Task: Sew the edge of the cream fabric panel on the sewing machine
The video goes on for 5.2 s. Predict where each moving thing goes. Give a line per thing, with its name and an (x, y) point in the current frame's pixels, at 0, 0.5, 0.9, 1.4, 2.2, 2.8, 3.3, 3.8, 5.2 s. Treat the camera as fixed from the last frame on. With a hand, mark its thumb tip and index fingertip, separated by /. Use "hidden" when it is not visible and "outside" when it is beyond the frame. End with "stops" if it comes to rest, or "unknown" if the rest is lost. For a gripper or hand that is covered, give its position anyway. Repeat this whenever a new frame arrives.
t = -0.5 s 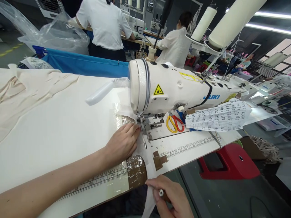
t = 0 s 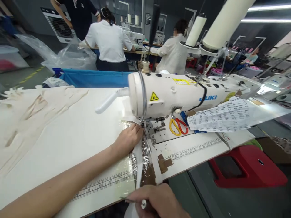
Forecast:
cream fabric panel: (138, 151) (134, 147) (146, 143) (141, 137) (140, 137) (140, 137) (140, 137) (139, 137) (152, 160)
wooden-handled awl: (147, 202) (123, 209) (154, 158) (149, 138) (148, 138) (149, 138) (148, 137) (148, 137) hidden
left hand: (139, 132)/(141, 132) (137, 131)/(140, 131) (139, 130)/(140, 132) (141, 130)/(140, 131) (141, 131)/(140, 131) (140, 130)/(138, 131) (141, 130)/(139, 132) (140, 130)/(136, 132) (137, 141)/(144, 133)

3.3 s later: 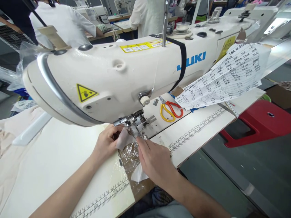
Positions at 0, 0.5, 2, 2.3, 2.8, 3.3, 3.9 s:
cream fabric panel: (127, 139) (127, 140) (148, 160) (144, 161) (145, 176) (150, 176) (147, 173)
wooden-handled awl: (137, 136) (137, 136) hidden (168, 186) (165, 183) (170, 172) (166, 161)
left hand: (126, 131)/(126, 133) (125, 131)/(123, 135) (125, 145)/(133, 132) (124, 143)/(133, 132) (123, 143)/(132, 132) (125, 142)/(133, 133) (129, 137)/(131, 133)

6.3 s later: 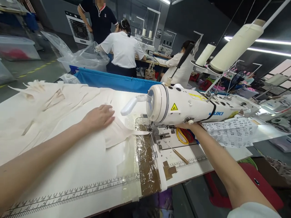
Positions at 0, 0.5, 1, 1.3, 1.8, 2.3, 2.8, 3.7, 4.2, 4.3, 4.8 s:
cream fabric panel: (116, 131) (113, 139) (110, 148) (112, 150) (102, 146) (100, 146) (96, 148) (93, 144) (98, 149) (98, 150) (97, 147)
small flat metal blade: hidden hidden hidden (153, 154) (117, 158) (111, 138) (93, 128) (101, 134) (96, 131) (96, 131) (101, 132)
right hand: (176, 113)/(178, 117) (178, 129)/(179, 129) unknown

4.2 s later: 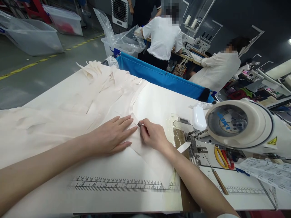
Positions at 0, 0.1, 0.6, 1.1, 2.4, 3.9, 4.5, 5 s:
cream fabric panel: (141, 144) (141, 144) (140, 141) (142, 146) (145, 146) (153, 154) (156, 159) (160, 161)
small flat metal blade: (140, 125) (139, 124) (145, 127) (141, 127) (154, 139) (159, 143) (157, 142) (165, 147)
left hand: (131, 142)/(136, 129) (131, 142)/(136, 129) (130, 141)/(136, 129) (132, 142)/(140, 132) (132, 144)/(142, 135) (146, 151)/(150, 140) (152, 160)/(156, 147) (158, 160)/(160, 149)
right hand: (143, 127)/(139, 126) (142, 127)/(139, 126) (148, 128)/(144, 128) (143, 128)/(140, 127) (157, 140)/(153, 140) (163, 144)/(161, 144) (160, 144)/(157, 143) (169, 149)/(166, 147)

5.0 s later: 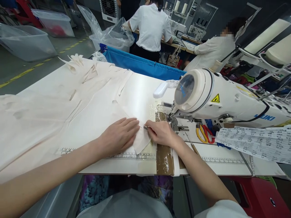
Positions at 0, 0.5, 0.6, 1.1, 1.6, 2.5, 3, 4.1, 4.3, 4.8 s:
cream fabric panel: (138, 137) (140, 138) (140, 138) (140, 138) (144, 137) (143, 136) (143, 137) (143, 138) (144, 138) (141, 124)
small flat metal blade: (145, 127) (144, 126) (144, 126) (144, 127) (150, 128) (151, 125) (148, 127) (149, 128) (151, 129) (153, 129)
left hand: (135, 135)/(139, 128) (137, 139)/(142, 130) (137, 139)/(142, 130) (137, 139)/(142, 130) (140, 138)/(146, 130) (140, 140)/(145, 130) (140, 141)/(146, 130) (140, 141)/(147, 131) (139, 140)/(146, 131) (145, 140)/(151, 133)
right hand: (149, 128)/(147, 128) (146, 127)/(143, 126) (146, 126)/(143, 126) (148, 128)/(145, 128) (152, 128)/(148, 129) (153, 126)/(151, 128) (151, 127)/(148, 128) (152, 129)/(148, 129) (155, 131)/(152, 133) (156, 130)/(152, 130)

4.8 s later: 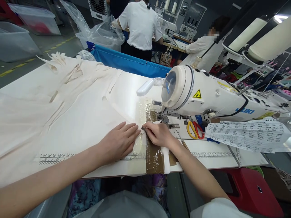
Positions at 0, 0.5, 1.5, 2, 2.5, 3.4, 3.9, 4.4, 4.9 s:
cream fabric panel: (130, 124) (131, 122) (129, 119) (130, 119) (126, 125) (137, 115) (136, 118) (136, 119) (136, 121)
small flat metal blade: (143, 128) (143, 128) (141, 123) (143, 124) (158, 123) (186, 122) stops
left hand: (134, 139)/(141, 132) (134, 141)/(140, 132) (133, 137)/(138, 128) (133, 137)/(139, 128) (126, 111)/(124, 117) (137, 115)/(132, 105) (138, 118)/(134, 110) (137, 117)/(132, 110) (139, 118)/(135, 112)
right hand: (146, 129)/(143, 129) (147, 129)/(144, 132) (145, 123)/(139, 124) (149, 123)/(143, 125) (186, 134)/(182, 130) (145, 122)/(145, 116) (139, 119)/(140, 120) (145, 123)/(141, 120) (143, 123)/(143, 128)

